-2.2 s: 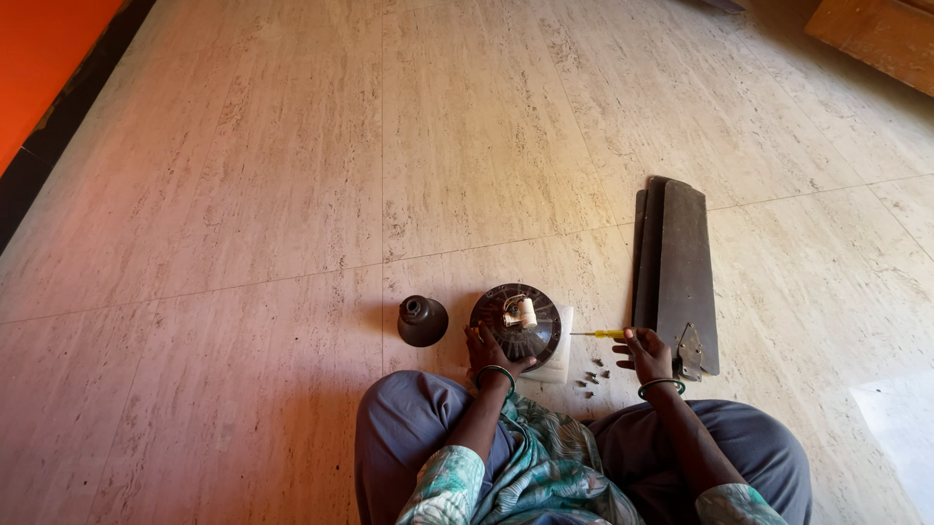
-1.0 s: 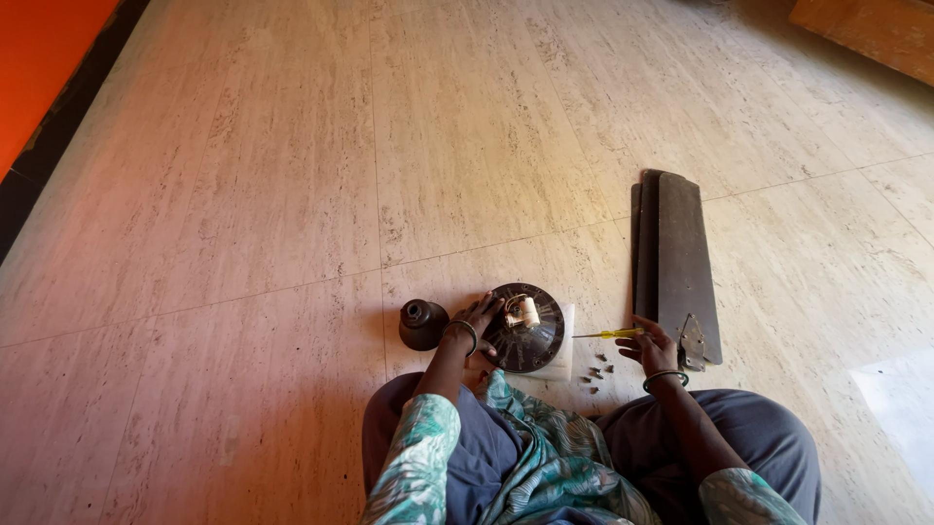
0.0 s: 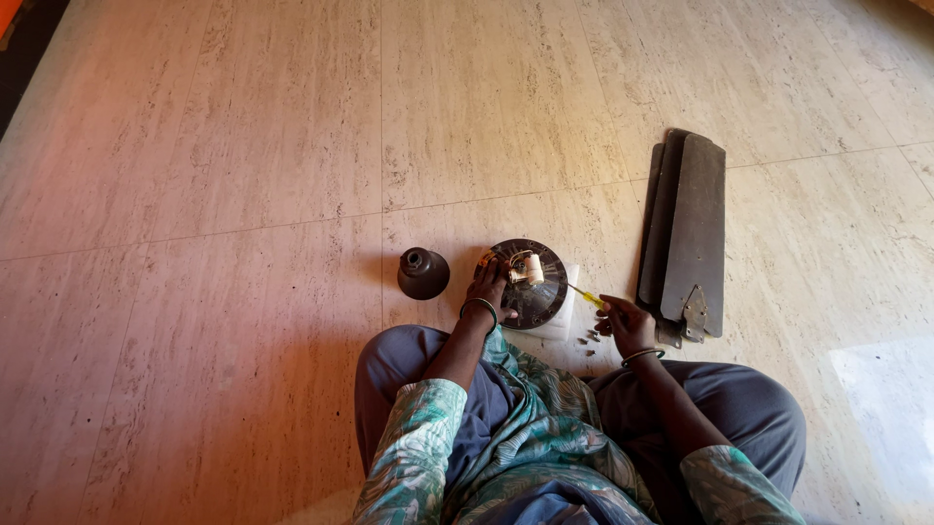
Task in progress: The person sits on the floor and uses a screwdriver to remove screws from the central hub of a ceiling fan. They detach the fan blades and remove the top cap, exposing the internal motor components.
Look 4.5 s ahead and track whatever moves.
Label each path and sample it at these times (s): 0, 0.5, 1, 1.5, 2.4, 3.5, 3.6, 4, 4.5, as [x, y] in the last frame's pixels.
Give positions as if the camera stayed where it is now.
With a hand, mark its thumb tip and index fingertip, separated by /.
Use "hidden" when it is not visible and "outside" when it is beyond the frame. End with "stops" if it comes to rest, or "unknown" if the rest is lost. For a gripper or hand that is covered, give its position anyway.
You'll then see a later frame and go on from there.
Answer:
yellow-handled screwdriver: [587, 296] [557, 316] [550, 315] [550, 315] [545, 318] [563, 306] stops
left hand: [515, 314]/[505, 260] [524, 309]/[506, 249] [524, 316]/[512, 251] [525, 317]/[515, 253] [526, 316]/[516, 250] [535, 321]/[512, 282] [523, 318]/[520, 280] [521, 322]/[545, 289] [524, 321]/[547, 289]
right hand: [605, 306]/[601, 298] [560, 334]/[559, 310] [553, 331]/[554, 308] [550, 328]/[552, 307] [541, 328]/[546, 308] [563, 312]/[564, 296] stops

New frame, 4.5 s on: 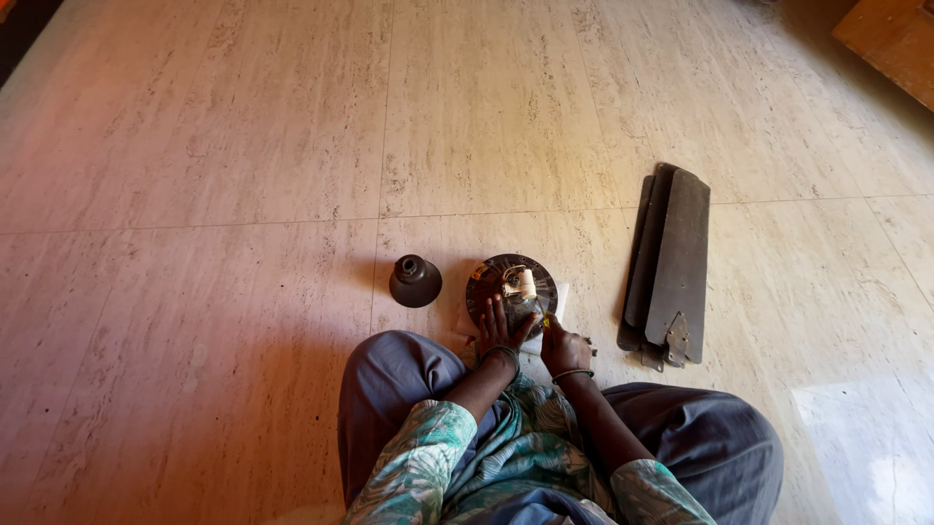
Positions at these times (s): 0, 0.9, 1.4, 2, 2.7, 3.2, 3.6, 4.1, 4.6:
yellow-handled screwdriver: [546, 321] [551, 314] [556, 301] [533, 325] [539, 322] [549, 311] [560, 300] stops
left hand: [511, 339]/[534, 308] [514, 338]/[534, 308] [512, 342]/[534, 314] [525, 338]/[533, 314] [523, 338]/[538, 313] [520, 371]/[537, 315] [521, 377]/[538, 312] stops
right hand: [545, 333]/[548, 317] [548, 322]/[550, 310] [547, 303]/[549, 289] [531, 337]/[534, 316] [538, 328]/[542, 314] [551, 316]/[549, 308] [559, 305]/[558, 296] [558, 307]/[560, 299] [563, 318]/[566, 305]

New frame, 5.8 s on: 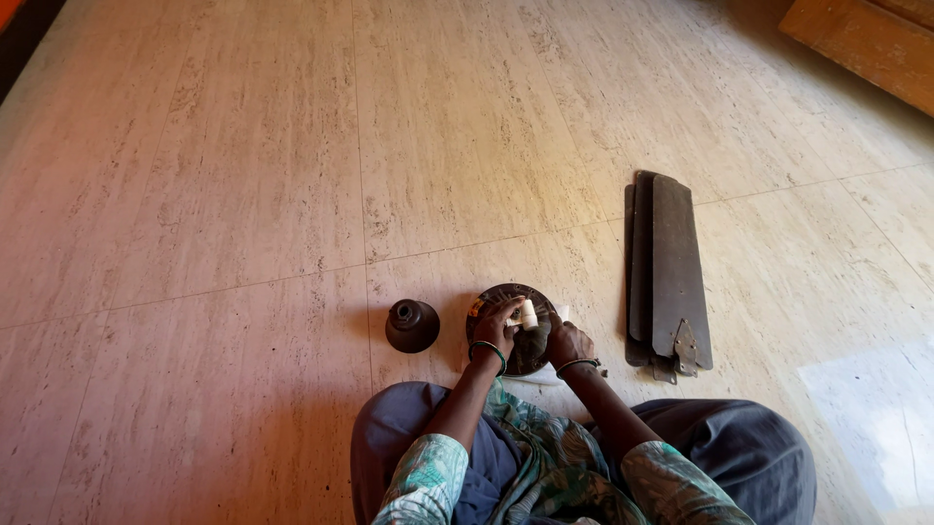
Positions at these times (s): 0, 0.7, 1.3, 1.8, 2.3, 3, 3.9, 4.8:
yellow-handled screwdriver: [553, 318] [553, 321] [554, 323] [556, 323] [559, 314] [558, 316] [559, 334] [561, 348]
left hand: [516, 331]/[522, 299] [516, 331]/[521, 301] [515, 331]/[521, 301] [513, 334]/[523, 305] [516, 333]/[522, 304] [516, 333]/[521, 303] [511, 328]/[510, 306] [520, 340]/[501, 319]
right hand: [556, 336]/[553, 315] [545, 332]/[547, 314] [553, 339]/[554, 320] [556, 330]/[555, 319] [560, 318]/[558, 306] [557, 318]/[555, 309] [552, 334]/[548, 326] [554, 349]/[554, 338]

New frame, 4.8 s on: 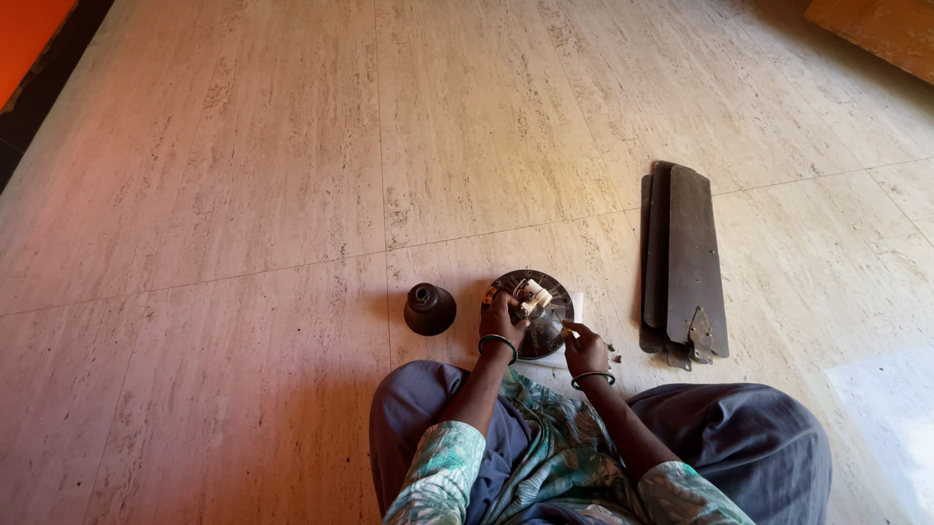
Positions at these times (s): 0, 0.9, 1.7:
yellow-handled screwdriver: [571, 332] [549, 331] [548, 331]

